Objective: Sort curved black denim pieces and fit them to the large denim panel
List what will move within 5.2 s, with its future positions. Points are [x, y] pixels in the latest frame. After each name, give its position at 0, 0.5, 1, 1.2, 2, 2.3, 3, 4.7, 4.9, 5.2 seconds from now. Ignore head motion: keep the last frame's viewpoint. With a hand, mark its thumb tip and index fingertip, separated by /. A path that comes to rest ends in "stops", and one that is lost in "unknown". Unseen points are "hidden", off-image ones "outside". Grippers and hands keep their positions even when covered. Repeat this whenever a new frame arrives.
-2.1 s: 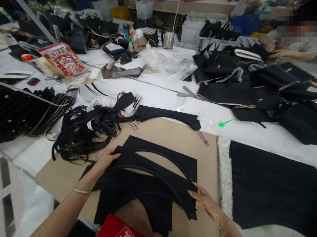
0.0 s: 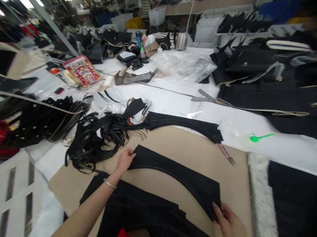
curved black denim piece: [177, 170] [172, 168] [176, 170] [178, 171] [176, 172] [173, 173] [172, 174] [172, 174] hidden hidden
curved black denim piece: [139, 201] [139, 201] [139, 201] [139, 201] [139, 201] [139, 201] [137, 201] [166, 204] [174, 176] [173, 173]
left hand: [134, 154]/[130, 156] [135, 154]/[131, 157] [134, 153]/[131, 151] [142, 157]/[144, 150] [158, 174]/[164, 166] [152, 175]/[160, 169] [158, 229]/[161, 227] [122, 200]/[123, 192] [134, 163]/[132, 159] [136, 163]/[133, 156]

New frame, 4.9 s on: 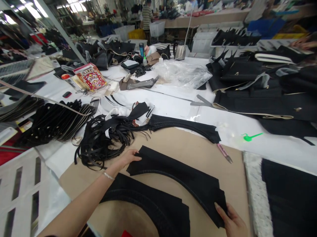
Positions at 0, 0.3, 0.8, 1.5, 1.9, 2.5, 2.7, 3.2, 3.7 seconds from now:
left hand: [143, 159]/[140, 157] [143, 160]/[141, 154] [143, 156]/[140, 154] [141, 155]/[139, 152] [140, 156]/[139, 152] [149, 159]/[150, 153] [155, 167]/[158, 160] [155, 167]/[158, 162] [170, 233]/[173, 228]
right hand: [217, 204]/[216, 200] [212, 196]/[215, 199] [216, 195]/[216, 201] unknown

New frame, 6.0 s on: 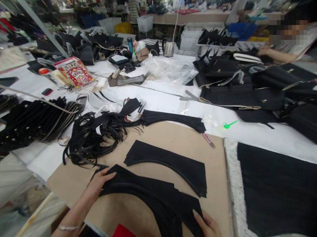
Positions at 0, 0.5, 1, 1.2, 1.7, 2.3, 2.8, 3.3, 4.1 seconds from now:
curved black denim piece: [154, 190] [167, 161] stops
left hand: [118, 172]/[117, 171] [136, 153]/[134, 153] [137, 154]/[134, 154] [136, 155]/[134, 155] [131, 156]/[130, 156] [132, 154]/[129, 150] [143, 163]/[148, 157] [145, 167]/[150, 161] [160, 209]/[162, 210]
right hand: [198, 211]/[194, 206] [203, 183]/[204, 188] [205, 181]/[209, 191] [205, 181]/[207, 190] [202, 182]/[204, 188] [205, 181]/[205, 188] [208, 183]/[209, 185] [200, 189]/[197, 185] [180, 220]/[174, 219]

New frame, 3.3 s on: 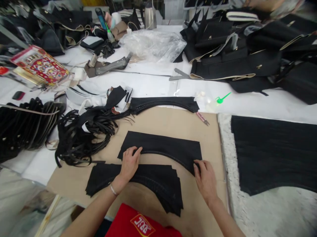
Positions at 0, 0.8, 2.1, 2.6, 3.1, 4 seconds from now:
curved black denim piece: [140, 176] [140, 176] [144, 179] [144, 174] [162, 150] [164, 149]
left hand: [140, 156]/[144, 150] [159, 190]/[161, 190] [112, 173]/[115, 171] [109, 172]/[108, 173] [123, 152]/[121, 152] [126, 152]/[124, 154]
right hand: [195, 166]/[193, 162] [178, 197]/[173, 196] unknown

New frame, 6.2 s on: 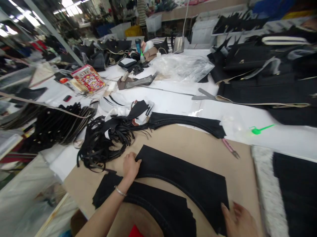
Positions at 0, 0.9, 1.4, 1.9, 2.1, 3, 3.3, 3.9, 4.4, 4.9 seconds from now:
curved black denim piece: [181, 177] [172, 174] [174, 176] outside hidden hidden outside outside outside outside
stack of curved black denim pieces: hidden [173, 163] [174, 163] [247, 223] outside outside outside outside outside outside
right hand: [221, 200]/[228, 199] [223, 199]/[228, 196] [228, 201]/[225, 197] outside unknown

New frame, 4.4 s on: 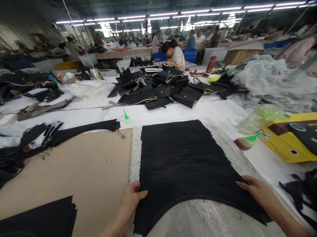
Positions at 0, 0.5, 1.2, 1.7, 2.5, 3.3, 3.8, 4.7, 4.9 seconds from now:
curved black denim piece: [193, 189] [193, 190] [184, 181] [184, 180] [182, 181] [192, 180] stops
stack of curved black denim pieces: [189, 176] [188, 176] [185, 169] [188, 169] [187, 172] hidden hidden hidden hidden
right hand: [238, 180]/[238, 183] [236, 179]/[237, 181] [241, 184]/[241, 184] [243, 183]/[242, 176] [239, 182]/[233, 179] unknown

